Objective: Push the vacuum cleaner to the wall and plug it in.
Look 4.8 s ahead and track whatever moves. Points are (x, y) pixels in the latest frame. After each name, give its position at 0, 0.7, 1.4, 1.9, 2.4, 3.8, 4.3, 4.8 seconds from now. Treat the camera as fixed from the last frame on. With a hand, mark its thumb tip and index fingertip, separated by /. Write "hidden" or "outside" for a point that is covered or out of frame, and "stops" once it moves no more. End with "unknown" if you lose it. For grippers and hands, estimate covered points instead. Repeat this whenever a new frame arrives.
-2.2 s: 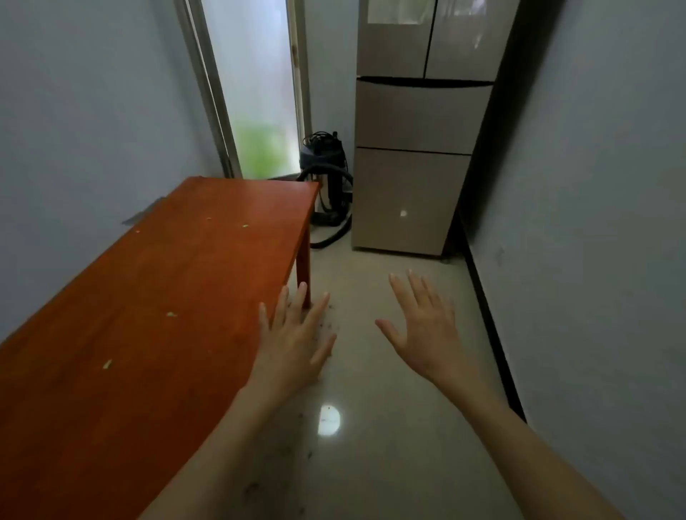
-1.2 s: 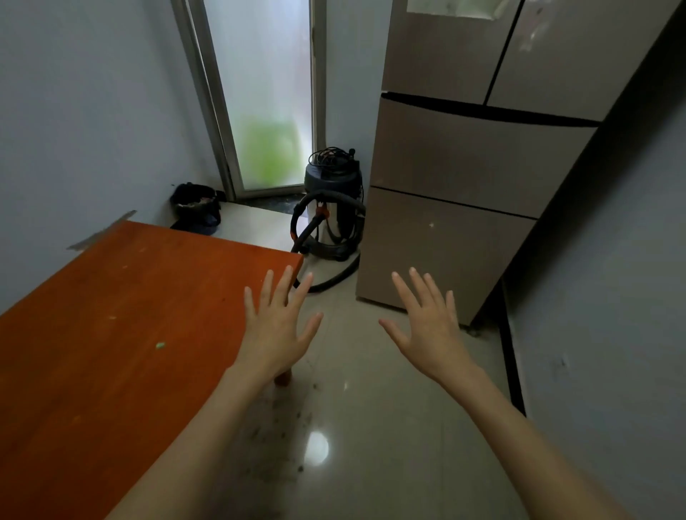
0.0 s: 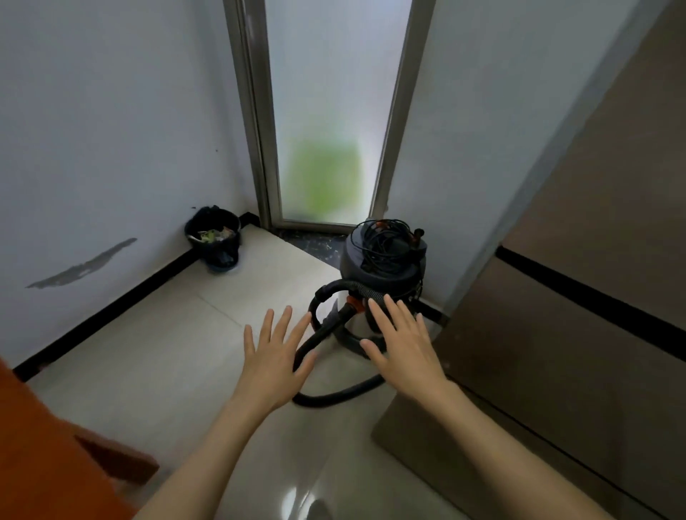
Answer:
gray canister vacuum cleaner: (383, 277) (383, 277) (383, 277) (382, 285) (351, 295) (315, 383) (310, 411) (306, 442)
left hand: (316, 343)/(306, 305) (339, 240)/(335, 225) (366, 233)/(373, 229) (375, 238)/(381, 237) (342, 239)/(357, 242) (307, 331)/(325, 341) (300, 360)/(321, 371) (298, 389)/(318, 402)
right hand: (362, 333)/(372, 292) (366, 233)/(380, 220) (377, 237)/(391, 240) (386, 242)/(386, 252) (351, 254)/(347, 264) (302, 344)/(302, 340) (294, 377)/(294, 372) (291, 406)/(290, 398)

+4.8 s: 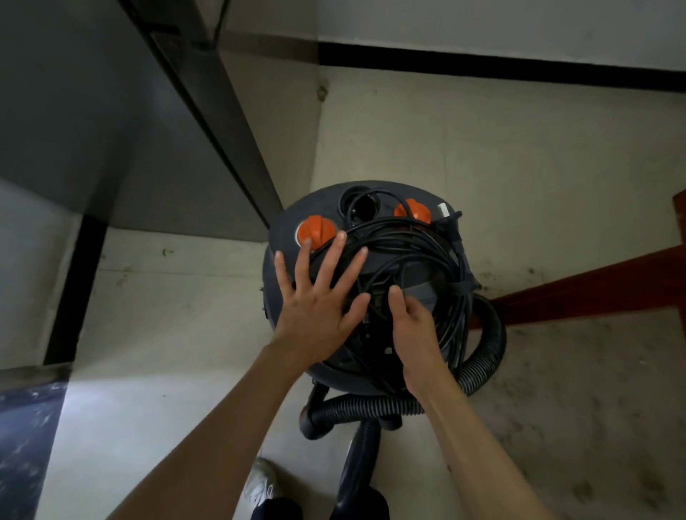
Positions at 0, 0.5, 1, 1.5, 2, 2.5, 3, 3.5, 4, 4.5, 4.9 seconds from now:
gray canister vacuum cleaner: (368, 284) (388, 238) (387, 190) (391, 109) (405, 44) outside outside outside stops
black power cord with plug: (394, 268) (394, 268) (394, 268) (394, 268) (394, 268) (394, 268) (394, 268) (394, 268) outside outside outside
left hand: (366, 288)/(357, 252) (392, 224)/(385, 180) (386, 167)/(384, 129) (395, 67)/(392, 41) outside outside outside outside outside outside outside
right hand: (392, 285)/(374, 302) (409, 232)/(395, 240) (406, 179)/(393, 192) (413, 90)/(398, 108) (426, 22)/(407, 38) outside outside outside outside outside outside

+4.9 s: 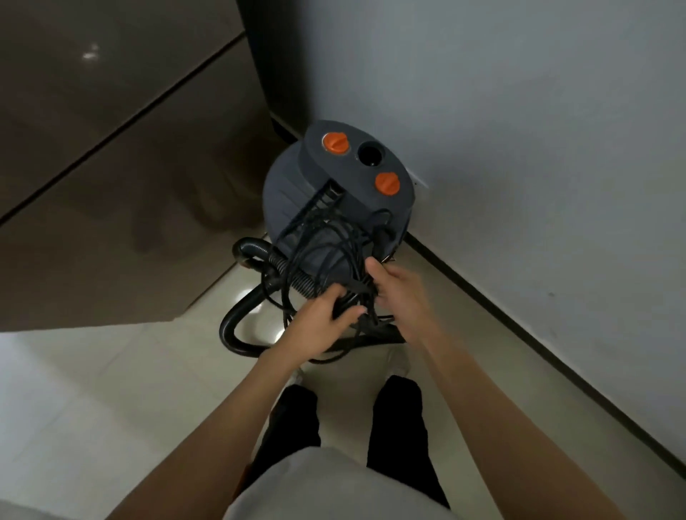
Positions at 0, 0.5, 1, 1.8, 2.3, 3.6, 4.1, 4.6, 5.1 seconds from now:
black power cord with plug: (334, 268) (386, 310) (394, 311) (416, 216) (421, 220) (429, 249) (426, 251) (476, 267) (510, 274)
left hand: (362, 307)/(353, 302) (462, 355)/(461, 367) (470, 333)/(470, 358) (533, 224)/(535, 271) (557, 230)/(547, 262) (524, 257)/(538, 280) (568, 264)/(561, 286) (627, 324)/(640, 330) (611, 267)/(624, 279)
right hand: (367, 260)/(357, 272) (459, 349)/(448, 340) (480, 362)/(497, 367) (546, 251)/(549, 260) (546, 269)/(569, 266) (626, 253)/(617, 284) (636, 240)/(600, 257) (623, 236)/(595, 272) (634, 231)/(639, 260)

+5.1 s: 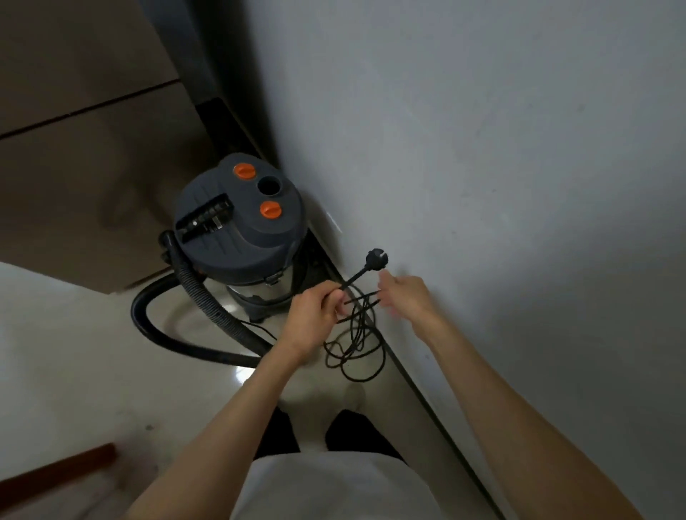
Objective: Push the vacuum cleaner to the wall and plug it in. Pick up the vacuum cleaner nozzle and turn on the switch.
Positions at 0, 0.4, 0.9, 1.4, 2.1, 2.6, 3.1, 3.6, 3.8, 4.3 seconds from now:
black power cord with plug: (357, 311) (350, 311) (342, 301) (345, 318) (343, 318) (342, 318) (338, 329) stops
left hand: (338, 288)/(346, 301) (322, 278)/(329, 283) (318, 259)/(317, 254) (320, 244)/(319, 241) (319, 236)/(319, 232) (320, 232)/(325, 229) (324, 248)/(317, 236) (289, 257)/(280, 251) (253, 247)/(239, 232) (212, 217)/(201, 192)
right hand: (381, 271)/(377, 295) (349, 241)/(344, 244) (326, 244)/(326, 244) (323, 236)/(319, 238) (323, 231)/(321, 232) (325, 227)/(320, 231) (332, 241)/(332, 248) (304, 230)/(306, 209) (280, 217)/(280, 196) (227, 192)/(231, 168)

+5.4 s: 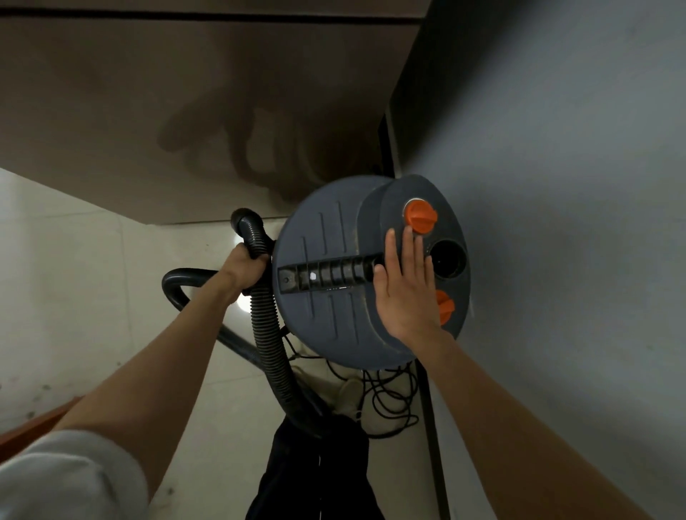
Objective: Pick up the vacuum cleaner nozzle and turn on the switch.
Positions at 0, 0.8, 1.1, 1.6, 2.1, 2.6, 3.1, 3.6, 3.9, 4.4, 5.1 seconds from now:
black and orange vacuum nozzle with hose: (253, 238) (246, 260) (232, 331) (193, 301) (248, 384) (285, 368) (284, 341) (280, 349) (280, 344) (284, 359) outside
left hand: (267, 254)/(269, 252) (356, 491)/(322, 397) (201, 411)/(265, 371) (236, 439)/(233, 375) (254, 411)/(297, 396) (302, 376)/(317, 362) (304, 338)/(320, 331) (295, 345)/(310, 330) (293, 340)/(307, 326) (303, 368)/(312, 351) outside
right hand: (379, 264)/(395, 229) (213, 320)/(232, 325) (294, 489)/(276, 457) outside/(379, 460) (465, 377)/(456, 353) (434, 313)/(437, 303) (439, 245)/(440, 238) (413, 209)/(417, 201) (414, 205)/(419, 200) (358, 299)/(352, 301) outside

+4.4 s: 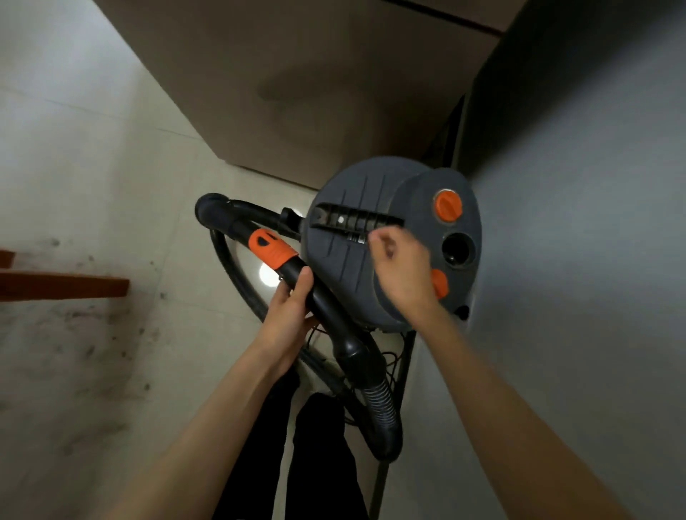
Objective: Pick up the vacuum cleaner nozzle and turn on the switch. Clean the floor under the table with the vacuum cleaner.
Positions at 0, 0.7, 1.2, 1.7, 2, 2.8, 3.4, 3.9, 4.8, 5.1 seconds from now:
black and orange vacuum nozzle with hose: (295, 273) (106, 417) (23, 519) (77, 411) (132, 320) (170, 283) (175, 284) (179, 290) (169, 290) (167, 283)
left hand: (310, 269)/(321, 265) (67, 424)/(107, 406) outside/(24, 486) (57, 404)/(86, 396) (129, 320)/(139, 315) (168, 275)/(178, 272) (172, 276)/(184, 273) (177, 281)/(186, 279) (165, 281)/(176, 280) (171, 273)/(174, 278)
right hand: (373, 237)/(368, 240) (140, 449)/(180, 420) outside (86, 431)/(114, 402) (145, 330)/(165, 323) (174, 288)/(192, 289) (178, 289)/(194, 291) (181, 294)/(199, 295) (175, 297)/(188, 297) (171, 289)/(185, 289)

